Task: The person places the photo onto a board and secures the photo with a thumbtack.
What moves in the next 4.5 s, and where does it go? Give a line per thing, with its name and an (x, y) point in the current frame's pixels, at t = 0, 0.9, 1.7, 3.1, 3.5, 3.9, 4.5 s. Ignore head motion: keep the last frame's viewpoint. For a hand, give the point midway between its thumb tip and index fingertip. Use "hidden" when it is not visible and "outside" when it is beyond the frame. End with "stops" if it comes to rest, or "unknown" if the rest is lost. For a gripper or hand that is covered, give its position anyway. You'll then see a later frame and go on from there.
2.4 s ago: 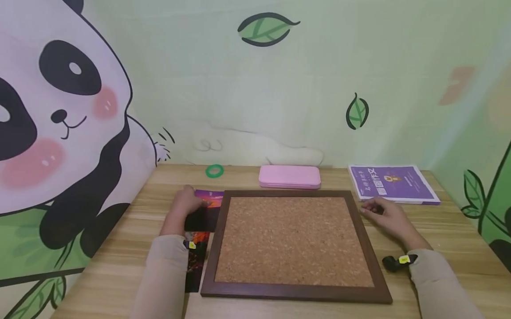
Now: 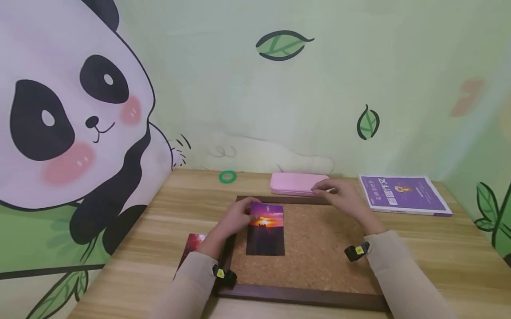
small silver thumbtack: (311, 191) (263, 205) (266, 209) stops
right hand: (307, 188) (260, 202) stops

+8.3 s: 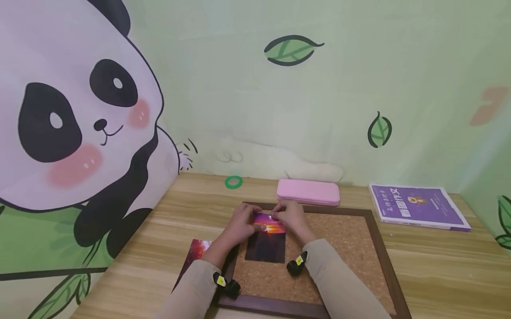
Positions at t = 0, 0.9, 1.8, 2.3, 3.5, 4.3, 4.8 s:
red autumn forest photo: (193, 256) (193, 256) (204, 268) (208, 264) (243, 232) (319, 240) (318, 240)
small silver thumbtack: hidden hidden hidden hidden hidden (371, 217) (311, 199)
left hand: (260, 214) (214, 216) (204, 232) (204, 233) (229, 202) (296, 212) (297, 215)
right hand: (268, 209) (275, 207) (365, 211) (376, 226) (377, 225) (359, 212) (306, 196)

